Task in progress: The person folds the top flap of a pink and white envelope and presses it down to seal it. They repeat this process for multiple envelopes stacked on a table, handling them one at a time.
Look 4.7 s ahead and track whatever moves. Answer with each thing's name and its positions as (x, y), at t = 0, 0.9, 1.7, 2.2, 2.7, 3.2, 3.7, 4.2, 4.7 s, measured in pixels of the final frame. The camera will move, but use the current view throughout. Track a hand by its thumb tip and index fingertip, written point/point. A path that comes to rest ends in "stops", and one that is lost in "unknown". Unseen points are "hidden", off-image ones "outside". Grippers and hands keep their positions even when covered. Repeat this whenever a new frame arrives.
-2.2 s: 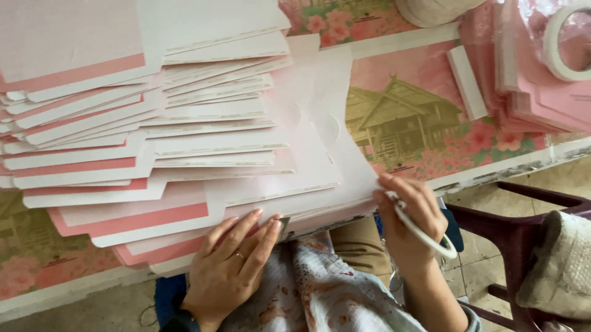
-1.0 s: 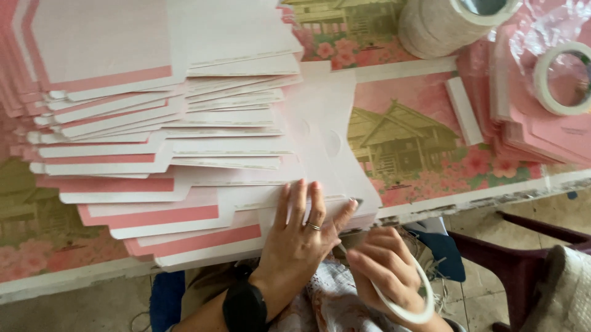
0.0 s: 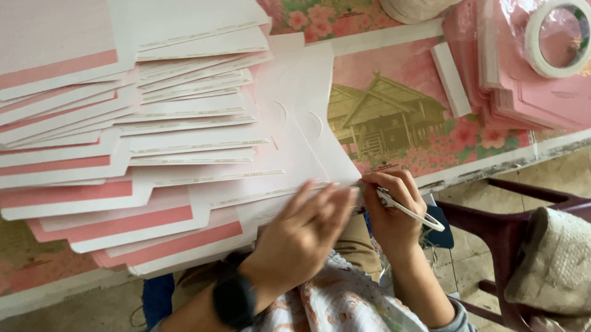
thin white tape roll: (412, 211) (380, 256) (408, 218) (390, 233) (389, 281) (387, 229) (416, 211) (402, 227) (353, 235)
small metal cutting blade: (355, 192) (288, 193) (278, 221) (298, 169) (321, 204) (250, 224) (372, 190) (313, 185) (249, 228)
pink and white envelope: hidden (232, 178) (232, 178) (206, 163) (194, 158) hidden hidden hidden hidden
pink and white envelope: hidden hidden hidden hidden (232, 177) (232, 177) (232, 177) (206, 164) (187, 156)
left hand: (326, 223)/(354, 194) (281, 226)/(282, 195) (275, 246)/(272, 225) (262, 192)/(289, 169) (314, 229)/(319, 203) (244, 246)/(247, 223) (344, 217)/(367, 192) (321, 222)/(310, 184) (239, 246)/(243, 228)
right hand: (370, 179)/(367, 177) (331, 228)/(324, 213) (367, 188)/(370, 183) (348, 210)/(346, 187) (336, 254)/(331, 245) (341, 199)/(338, 189) (365, 185)/(365, 184) (366, 197)/(365, 183) (304, 208)/(295, 193)

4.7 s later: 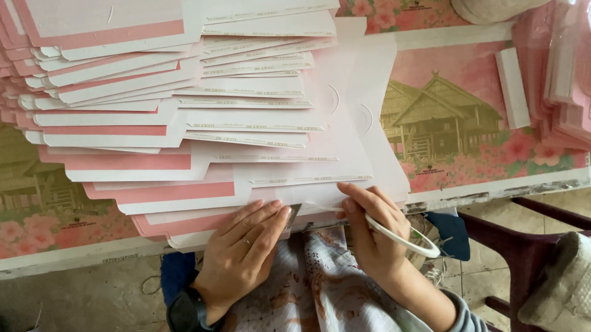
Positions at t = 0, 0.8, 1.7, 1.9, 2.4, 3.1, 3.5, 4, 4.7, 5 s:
thin white tape roll: (403, 235) (467, 219) (397, 287) (376, 291) (397, 309) (412, 253) (453, 236) (465, 237) (433, 274) (384, 254)
small metal cutting blade: (293, 214) (426, 192) hidden hidden hidden (303, 219) (331, 220) (348, 184) (343, 189) (297, 225)
pink and white envelope: hidden hidden hidden hidden (275, 167) (275, 167) (275, 167) (249, 155) (235, 137) hidden
left hand: (279, 231)/(289, 213) (387, 216)/(421, 192) (309, 248)/(318, 206) (300, 250)/(318, 231) (309, 242)/(327, 218) (279, 245)/(300, 217) (314, 240)/(329, 219) (315, 195)/(341, 183) (327, 220)/(341, 191) (273, 242)/(292, 222)
right hand: (352, 202)/(344, 185) (424, 185)/(419, 180) (375, 316)/(324, 277) (329, 307)/(310, 288) outside/(311, 323) (356, 214)/(365, 184) (409, 191)/(414, 188) (411, 191)/(429, 189) (384, 221)/(375, 203) (340, 209)/(325, 192)

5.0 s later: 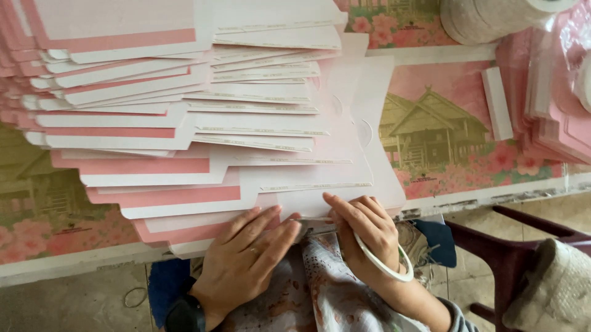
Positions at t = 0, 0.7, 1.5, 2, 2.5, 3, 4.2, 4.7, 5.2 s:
thin white tape roll: (384, 255) (446, 231) (441, 288) (427, 236) (453, 221) (451, 225) (445, 229) (474, 241) (452, 248)
small metal cutting blade: (300, 228) (414, 207) (376, 204) (308, 222) (418, 199) (354, 180) (372, 216) (372, 204) (372, 194)
pink and white envelope: hidden hidden (270, 171) (270, 171) (270, 171) (243, 146) (263, 150) hidden hidden
left hand: (276, 246)/(296, 225) (388, 239)/(413, 208) (348, 222)/(376, 202) (286, 245)/(302, 220) (395, 227)/(416, 200) (324, 206)/(349, 183) (348, 242)/(370, 216) unknown
right hand: (342, 213)/(328, 196) (410, 195)/(406, 194) (395, 270)/(386, 261) (379, 208)/(393, 186) (408, 192)/(407, 189) (430, 213)/(412, 181) (404, 197)/(405, 193) (439, 200)/(440, 196) (407, 221)/(404, 199)

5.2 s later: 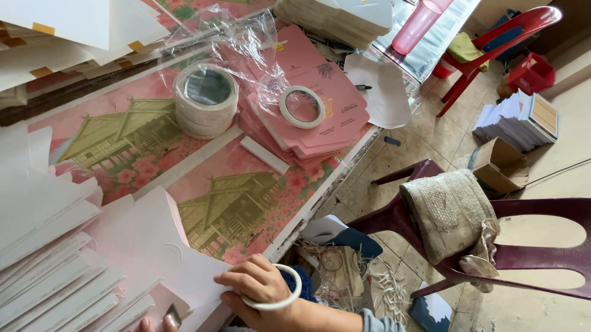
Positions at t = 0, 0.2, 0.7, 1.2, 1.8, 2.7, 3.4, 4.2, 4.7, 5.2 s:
thin white tape roll: (272, 287) (281, 319) (236, 323) (285, 263) (270, 286) (251, 312) (236, 318) (291, 263) (271, 274) (254, 306)
small metal cutting blade: (214, 285) (215, 280) outside outside (155, 297) outside outside (241, 275) (191, 289) outside
pink and white envelope: hidden hidden hidden hidden hidden (126, 329) (126, 329) (126, 329) (74, 331) outside
right hand: (223, 298)/(213, 282) outside (188, 324)/(178, 310) (248, 259)/(251, 252) (242, 271)/(233, 267) (211, 309)/(203, 294) (191, 323)/(178, 312) (253, 258)/(253, 255) (253, 285)/(237, 262) (217, 315)/(205, 302)

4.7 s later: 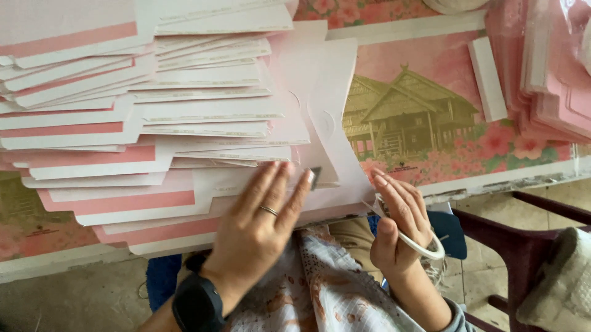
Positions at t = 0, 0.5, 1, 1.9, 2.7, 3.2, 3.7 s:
thin white tape roll: (414, 232) (377, 250) (417, 233) (444, 251) (395, 260) (409, 238) (430, 223)
small metal cutting blade: (314, 176) (257, 202) (259, 222) (324, 187) (295, 193) (254, 222) (377, 199)
pink and white envelope: (208, 138) (188, 137) hidden hidden hidden hidden hidden
pink and white envelope: hidden (237, 164) (237, 164) (207, 148) (205, 138) hidden hidden
left hand: (282, 199)/(304, 178) (251, 231)/(250, 207) (247, 240)/(256, 221) (292, 211)/(321, 193) (280, 222)/(295, 198) (238, 245)/(250, 221) (353, 235)/(371, 205)
right hand: (387, 227)/(377, 187) (329, 223)/(326, 202) (376, 194)/(388, 182) (405, 204)/(410, 203) (341, 230)/(336, 230) (364, 199)/(371, 184) (388, 191)/(384, 184)

